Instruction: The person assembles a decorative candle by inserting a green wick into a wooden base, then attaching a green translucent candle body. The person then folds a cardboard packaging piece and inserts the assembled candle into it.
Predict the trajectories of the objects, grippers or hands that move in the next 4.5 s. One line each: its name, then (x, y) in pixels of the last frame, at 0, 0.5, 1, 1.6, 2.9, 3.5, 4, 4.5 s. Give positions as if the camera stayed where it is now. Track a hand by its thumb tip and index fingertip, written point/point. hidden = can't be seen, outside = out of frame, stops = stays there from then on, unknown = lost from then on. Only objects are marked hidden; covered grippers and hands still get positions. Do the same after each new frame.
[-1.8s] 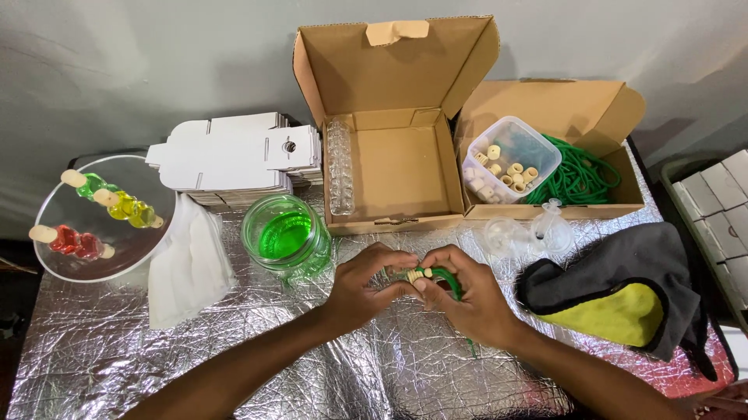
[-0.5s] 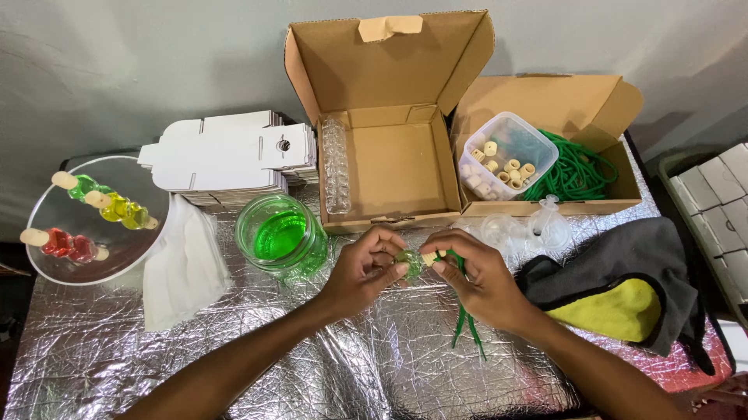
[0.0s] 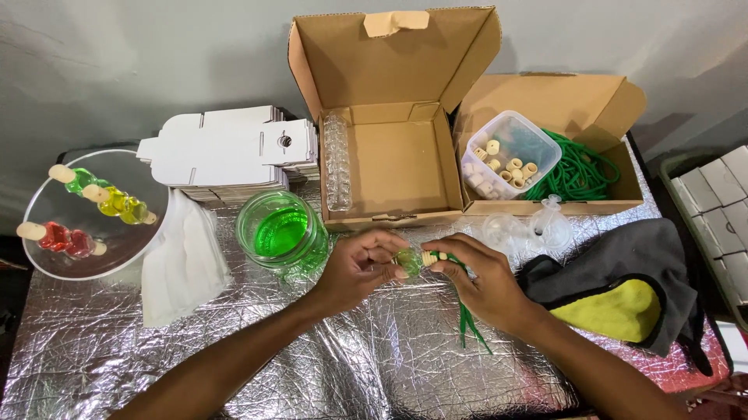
small glass bottle of green liquid: (408, 261) (403, 255) (407, 266) (412, 261) (408, 266) (411, 272) (413, 278) (419, 294)
wooden cap with green cord: (434, 258) (430, 253) (434, 264) (440, 260) (432, 267) (434, 269) (430, 274) (429, 272)
left hand: (406, 269)/(406, 243) (399, 272)/(401, 243) (407, 275)/(409, 254) (402, 275)/(406, 242) (402, 261)/(412, 265) (412, 290)/(417, 273) (406, 279)/(419, 271) (406, 295)/(414, 287)
right hand: (436, 261)/(424, 246) (427, 288)/(424, 239) (429, 272)/(425, 256) (437, 269)/(433, 255) (428, 280)/(425, 264) (432, 272)/(433, 272) (436, 264)/(436, 290) (429, 283)/(445, 301)

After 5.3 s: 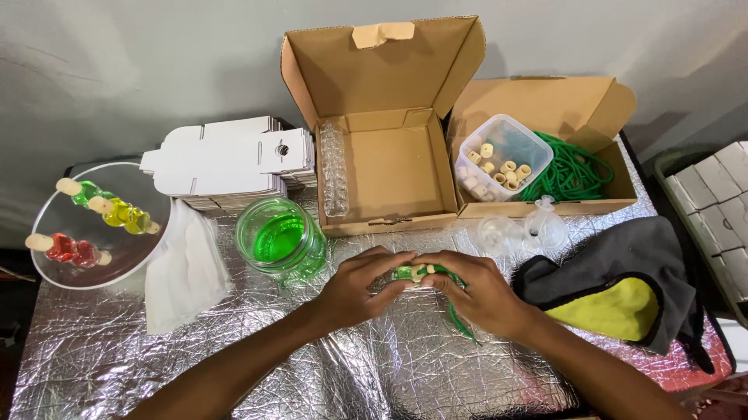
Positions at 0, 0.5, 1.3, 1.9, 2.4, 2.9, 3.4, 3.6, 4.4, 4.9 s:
small glass bottle of green liquid: (403, 274) (403, 279) (397, 258) (392, 255) (388, 251) stops
wooden cap with green cord: (422, 272) (417, 275) (406, 254) (402, 252) (395, 247) stops
left hand: (407, 283)/(414, 255) (414, 287)/(419, 266) (401, 268)/(404, 243) (399, 260)/(404, 244) (394, 259)/(394, 229) (391, 251)/(383, 217) (410, 282)/(401, 270) (403, 297)/(398, 290) (287, 177)/(286, 133) (272, 170)/(273, 133)
right hand: (427, 276)/(413, 260) (418, 271)/(417, 264) (435, 250)/(433, 240) (421, 267)/(414, 237) (420, 277)/(415, 239) (457, 251)/(449, 225) (456, 279)/(473, 312) (422, 353)/(441, 352) (397, 353)/(423, 356) (396, 351)/(416, 351)

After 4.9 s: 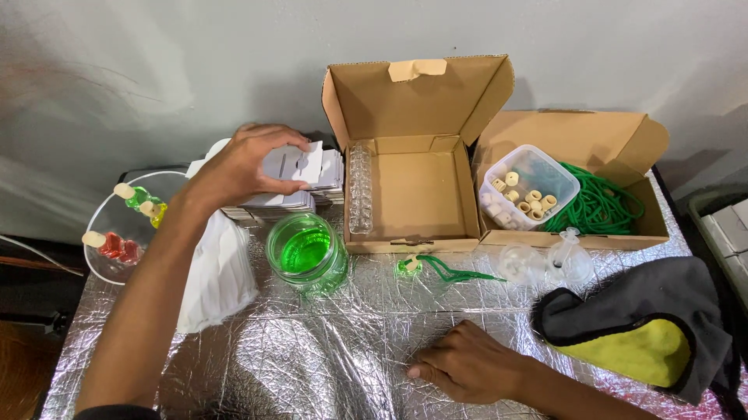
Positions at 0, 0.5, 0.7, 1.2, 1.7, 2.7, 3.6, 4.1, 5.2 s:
flat die-cut cardboard box blank: (255, 170) (230, 178) (200, 189) (328, 366) (414, 376) (414, 375) (438, 350) stops
left hand: (305, 187)/(309, 153) (272, 199)/(260, 164) (241, 201)/(221, 152) (295, 313)/(333, 272) (400, 314)/(432, 317) (401, 315)/(422, 316) (422, 321)/(432, 290) (412, 301)/(422, 277) (414, 316)/(413, 270)
right hand: (412, 372)/(431, 374) (412, 371)/(436, 376) (413, 371)/(437, 376) (432, 357)/(409, 326) (434, 331)/(441, 313) (445, 316)/(438, 314) (452, 293)/(443, 274) (459, 300)/(436, 281) (458, 289)/(452, 301)

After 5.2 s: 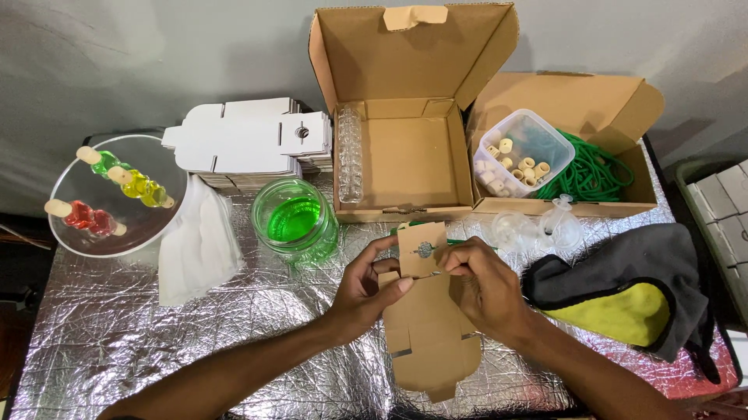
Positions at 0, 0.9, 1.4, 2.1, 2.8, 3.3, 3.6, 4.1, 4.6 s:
flat die-cut cardboard box blank: (429, 315) (420, 316) (427, 321) (427, 324) (419, 328) (420, 331) (421, 329) (418, 324) (417, 322)
left hand: (408, 284)/(407, 238) (400, 276)/(397, 238) (405, 282)/(399, 246) (408, 284)/(406, 248) (407, 282)/(404, 252) (411, 288)/(407, 261) (411, 286)/(405, 259) (405, 282)/(402, 260) (400, 276)/(399, 255)
right hand: (453, 257)/(447, 269) (438, 287)/(427, 282) (440, 292)/(431, 290) (435, 296)/(420, 287) (443, 280)/(423, 273) (441, 284)/(420, 279) (436, 282)/(418, 277) (435, 291)/(420, 283) (444, 277)/(435, 289)

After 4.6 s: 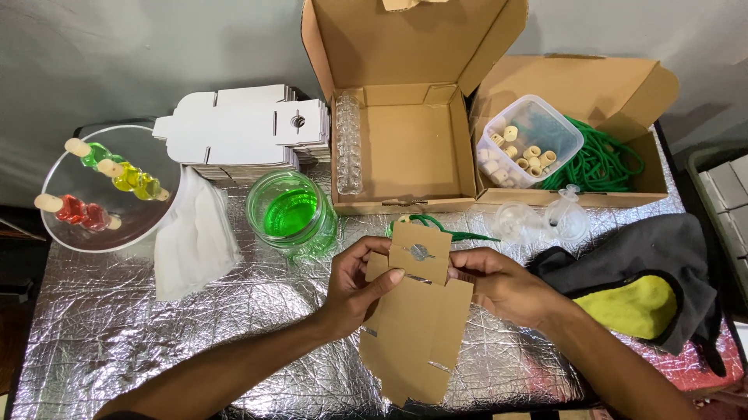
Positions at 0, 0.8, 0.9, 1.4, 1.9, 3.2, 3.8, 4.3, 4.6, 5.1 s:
flat die-cut cardboard box blank: (416, 317) (414, 324) (412, 322) (419, 308) (404, 351) (403, 342) (399, 333) (404, 348) (404, 341) (408, 340)
left hand: (399, 271)/(398, 248) (403, 277)/(396, 267) (400, 276)/(394, 264) (389, 261)/(388, 244) (379, 286)/(384, 269) (376, 268)/(386, 269) (375, 266)/(394, 245) (393, 292)/(396, 285) (390, 283)/(390, 265) (386, 280)/(385, 268)
right hand: (444, 272)/(435, 283) outside/(730, 174) outside/(734, 170) (530, 254)/(498, 218) (421, 286)/(403, 285) (427, 275)/(399, 274) (412, 276)/(395, 255) (406, 302)/(409, 292) (406, 290)/(407, 261) (418, 270)/(414, 270)

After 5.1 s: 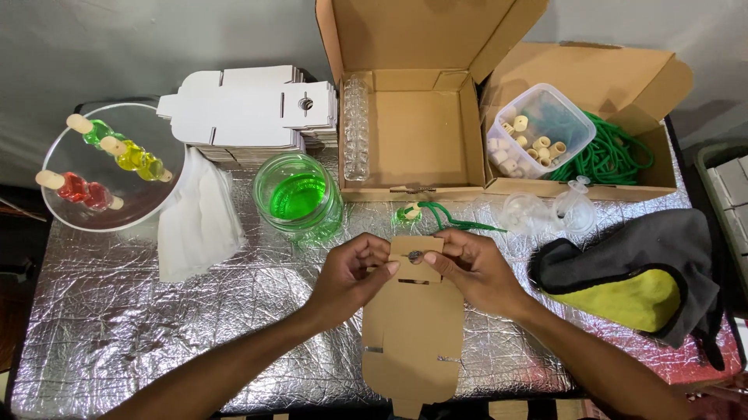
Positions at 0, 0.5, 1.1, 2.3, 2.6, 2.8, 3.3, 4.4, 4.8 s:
flat die-cut cardboard box blank: (414, 327) (415, 322) (420, 326) (414, 327) (415, 325) (415, 324) (412, 307) (408, 321) (403, 329)
left hand: (393, 267)/(391, 255) (394, 264)/(389, 255) (392, 266)/(393, 251) (395, 264)/(398, 256) (393, 256)/(400, 251) (387, 255)/(398, 248) (394, 273)/(394, 257) (383, 279)/(403, 244) (410, 293)/(385, 299)
right hand: (426, 257)/(421, 256) (431, 262)/(433, 262) (430, 261)/(429, 252) (427, 261)/(422, 252) (432, 254)/(420, 249) (434, 254)/(420, 248) (439, 249)/(432, 227) (422, 283)/(410, 270) (416, 292)/(416, 286)

